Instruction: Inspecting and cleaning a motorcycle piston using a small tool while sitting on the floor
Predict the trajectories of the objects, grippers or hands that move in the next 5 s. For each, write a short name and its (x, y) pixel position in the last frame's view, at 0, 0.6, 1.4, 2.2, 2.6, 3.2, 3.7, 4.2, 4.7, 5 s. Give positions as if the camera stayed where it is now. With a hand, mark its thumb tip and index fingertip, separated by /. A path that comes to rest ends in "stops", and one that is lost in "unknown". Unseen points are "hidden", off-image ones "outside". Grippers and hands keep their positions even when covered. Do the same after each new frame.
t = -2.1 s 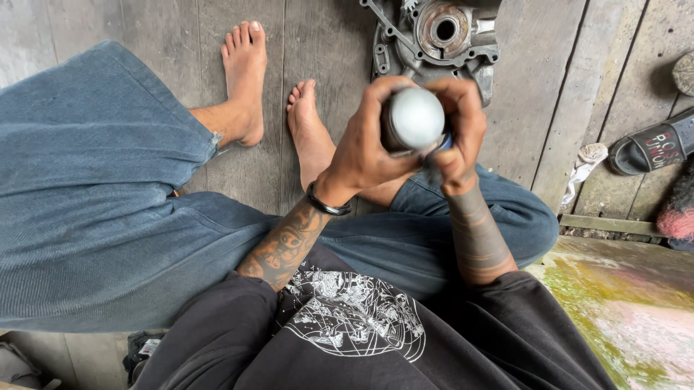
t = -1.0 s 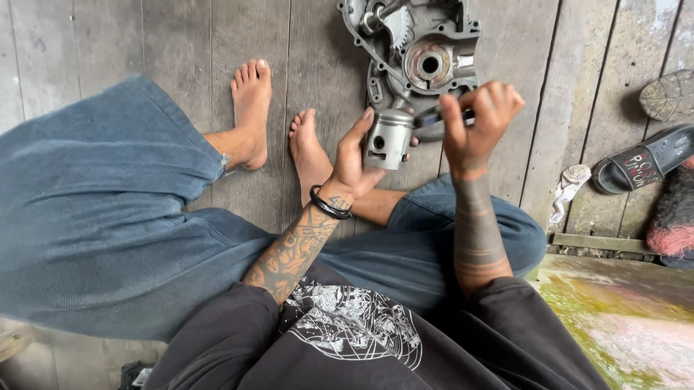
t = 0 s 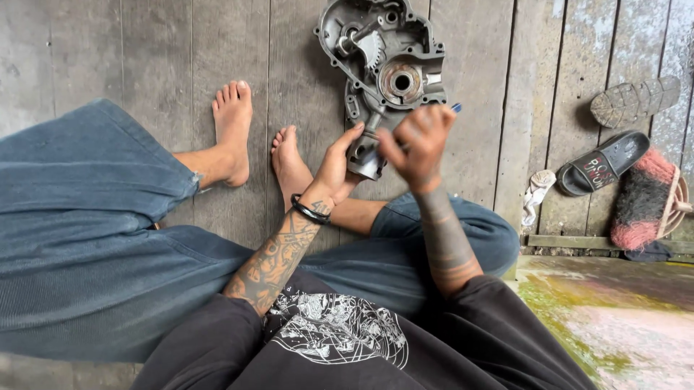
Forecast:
silver metal piston: (367, 156) (365, 156) (340, 183) (348, 206) (337, 220) (324, 216) (333, 212) (321, 224) (332, 224) (336, 224)
small blue-handled brush: (414, 134) (419, 137) (379, 176) (446, 229) (415, 286) (384, 257) (343, 260) (338, 273) (348, 284) (338, 279)
left hand: (361, 123)/(376, 134) (360, 122)/(373, 138) (332, 158)/(343, 166) (337, 169)/(348, 175) (332, 185)/(352, 206) (316, 184)/(339, 191) (329, 183)/(347, 194) (319, 190)/(338, 199) (328, 194)/(347, 207) (332, 194)/(348, 206)
right hand: (377, 127)/(402, 144) (380, 125)/(405, 146) (349, 169)/(372, 188) (433, 192)/(440, 232) (394, 245)/(406, 284) (356, 221)/(370, 257) (299, 229)/(320, 259) (299, 245)/(319, 274) (316, 250)/(331, 283) (309, 249)/(324, 279)

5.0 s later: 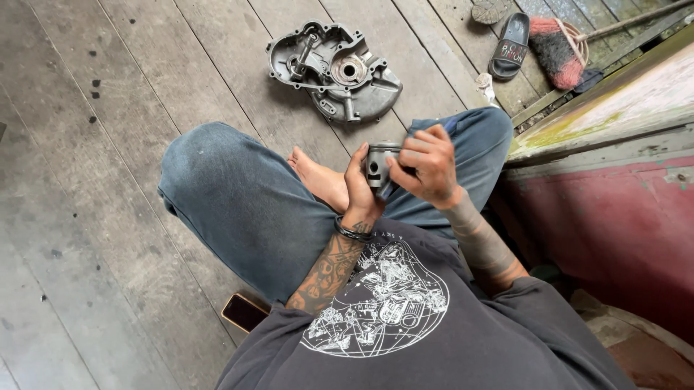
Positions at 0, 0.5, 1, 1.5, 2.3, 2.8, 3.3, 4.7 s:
small blue-handled brush: (418, 159) (432, 139) (432, 136) (423, 141) (444, 141) (432, 167) (435, 163) (439, 152)
right hand: (386, 153)/(408, 171) (406, 127)/(425, 151) (407, 126)/(423, 148) (393, 132)/(414, 153) (423, 127)/(440, 153) (399, 166)/(418, 185) (405, 161)/(424, 179) (408, 146)/(428, 164)

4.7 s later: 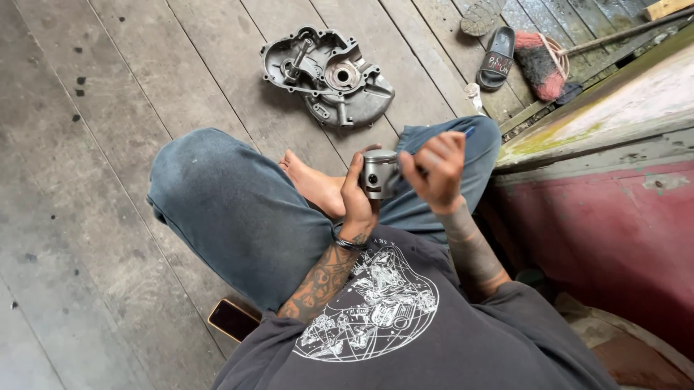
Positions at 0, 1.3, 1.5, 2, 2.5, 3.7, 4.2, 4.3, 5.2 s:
small blue-handled brush: (432, 158) (426, 179) (433, 168) (434, 160) (423, 166) (417, 173) (419, 169) (425, 159) (432, 153)
right hand: (402, 152)/(421, 170) (390, 179)/(410, 196) (405, 159)/(424, 179) (411, 144)/(428, 165) (394, 162)/(414, 180) (395, 171)/(414, 184) (387, 173)/(407, 186) (399, 155)/(418, 172) (411, 141)/(429, 163)

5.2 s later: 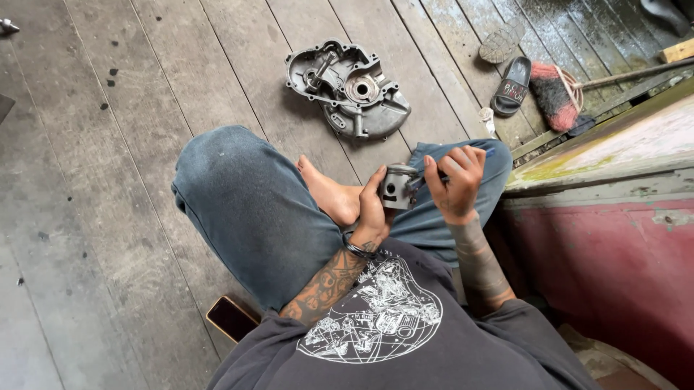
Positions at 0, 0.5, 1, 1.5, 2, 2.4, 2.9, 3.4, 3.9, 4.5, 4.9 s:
silver metal piston: (398, 186) (397, 186) (395, 187) (396, 186) (392, 187) (395, 187) (386, 179) (384, 179) (388, 183) (395, 183) (397, 186)
small blue-handled brush: (448, 170) (436, 182) (437, 178) (446, 171) (432, 183) (448, 174) (434, 177) (440, 170) (448, 164) (445, 162) (443, 172)
left hand: (386, 163)/(401, 166) (386, 164)/(400, 164) (383, 165)/(398, 167) (384, 164)/(398, 167) (381, 162)/(393, 165) (383, 165)/(398, 168) (372, 160)/(382, 161) (369, 159)/(391, 154) (368, 163)/(395, 159) (379, 164)/(395, 171) (383, 166)/(400, 176)
right hand: (428, 157)/(443, 180) (405, 177)/(424, 196) (410, 169)/(428, 187) (424, 153)/(439, 174) (398, 184)/(417, 200) (423, 161)/(440, 183) (400, 173)/(420, 192) (412, 163)/(431, 183) (421, 151)/(441, 173) (418, 150)/(439, 172) (421, 158)/(439, 179)

